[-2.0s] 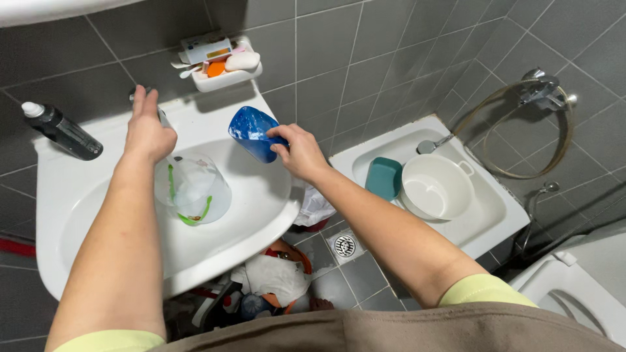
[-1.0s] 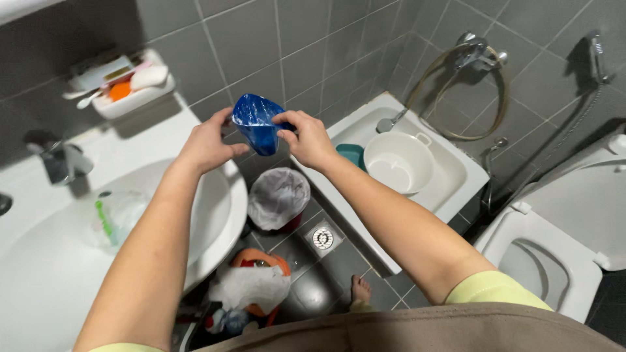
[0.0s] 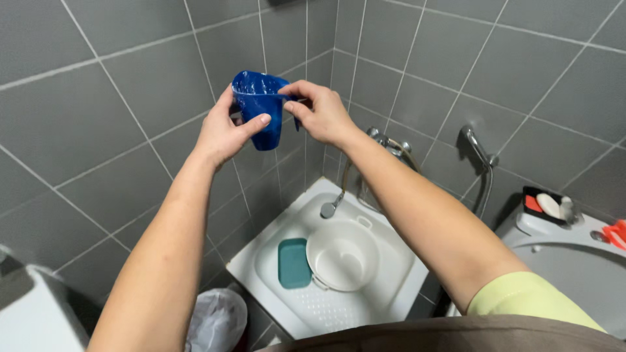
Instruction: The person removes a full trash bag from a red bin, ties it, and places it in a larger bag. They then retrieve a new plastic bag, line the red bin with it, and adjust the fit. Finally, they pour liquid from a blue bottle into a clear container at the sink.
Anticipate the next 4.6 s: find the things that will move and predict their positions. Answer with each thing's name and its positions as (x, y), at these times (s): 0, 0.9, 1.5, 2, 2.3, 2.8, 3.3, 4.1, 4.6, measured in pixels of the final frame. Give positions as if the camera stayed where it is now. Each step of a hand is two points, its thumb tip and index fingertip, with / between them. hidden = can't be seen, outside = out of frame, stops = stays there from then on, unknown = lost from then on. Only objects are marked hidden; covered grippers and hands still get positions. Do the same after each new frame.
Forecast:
blue plastic jug: (261, 108) outside outside outside outside outside outside (488, 69) (583, 171)
left hand: (267, 119)/(240, 78) outside outside outside outside outside outside (495, 66)/(491, 29) (579, 165)/(585, 128)
right hand: (286, 105)/(282, 92) outside outside outside outside outside outside (527, 60)/(536, 41) (616, 174)/outside

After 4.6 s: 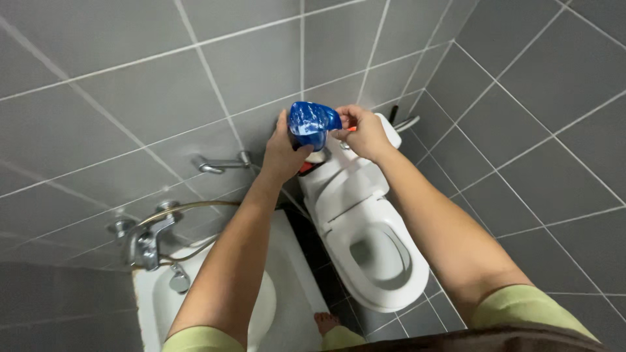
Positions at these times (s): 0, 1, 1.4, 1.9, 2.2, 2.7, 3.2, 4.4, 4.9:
blue plastic jug: (311, 124) (333, 130) (337, 133) (335, 129) (333, 139) (333, 139) hidden hidden hidden
left hand: (310, 148)/(284, 109) (318, 161)/(299, 131) (309, 172)/(288, 141) (283, 186)/(264, 162) (237, 256)/(207, 237) outside outside outside outside
right hand: (334, 135)/(335, 116) (340, 144)/(352, 139) (339, 149)/(350, 144) (324, 151)/(336, 132) (261, 202)/(266, 180) outside outside outside outside

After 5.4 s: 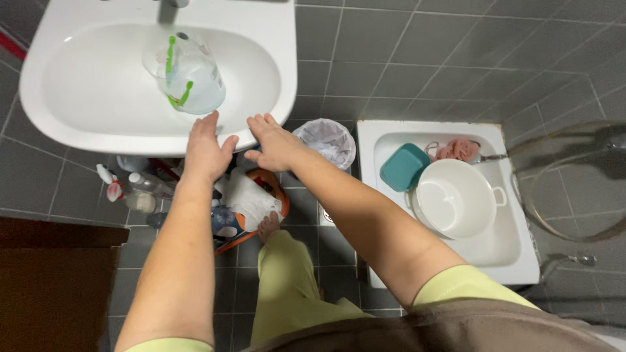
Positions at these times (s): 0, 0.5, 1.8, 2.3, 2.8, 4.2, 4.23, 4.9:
red scrub brush: hidden hidden hidden (228, 325) (228, 325) (235, 307) (235, 308) (214, 329)
white cleaning cloth: (250, 199) (250, 199) (250, 199) (250, 199) (250, 199) (208, 302) (208, 302) (231, 282)
left hand: (234, 139)/(214, 113) (236, 139)/(217, 113) (206, 259)/(193, 235) (203, 316)/(182, 297) (215, 323)/(195, 307) (241, 313)/(240, 306) (241, 312)/(240, 306) (205, 314)/(204, 319)
right hand: (249, 156)/(251, 118) (254, 159)/(249, 120) (210, 259)/(185, 231) (215, 295)/(188, 277) (219, 306)/(190, 288) (226, 289)/(222, 282) (226, 289)/(223, 282) (204, 311)/(213, 302)

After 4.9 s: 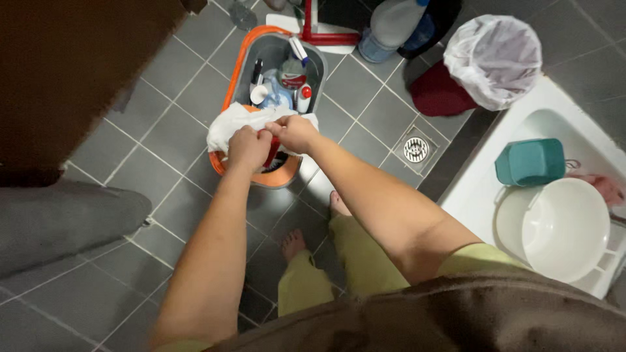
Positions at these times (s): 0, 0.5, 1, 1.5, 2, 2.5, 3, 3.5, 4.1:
red scrub brush: (272, 150) outside hidden outside outside outside outside outside outside
left hand: (264, 130)/(255, 136) (330, 9)/(312, 24) outside outside outside outside outside outside outside
right hand: (267, 124)/(276, 126) outside outside outside outside outside outside outside outside

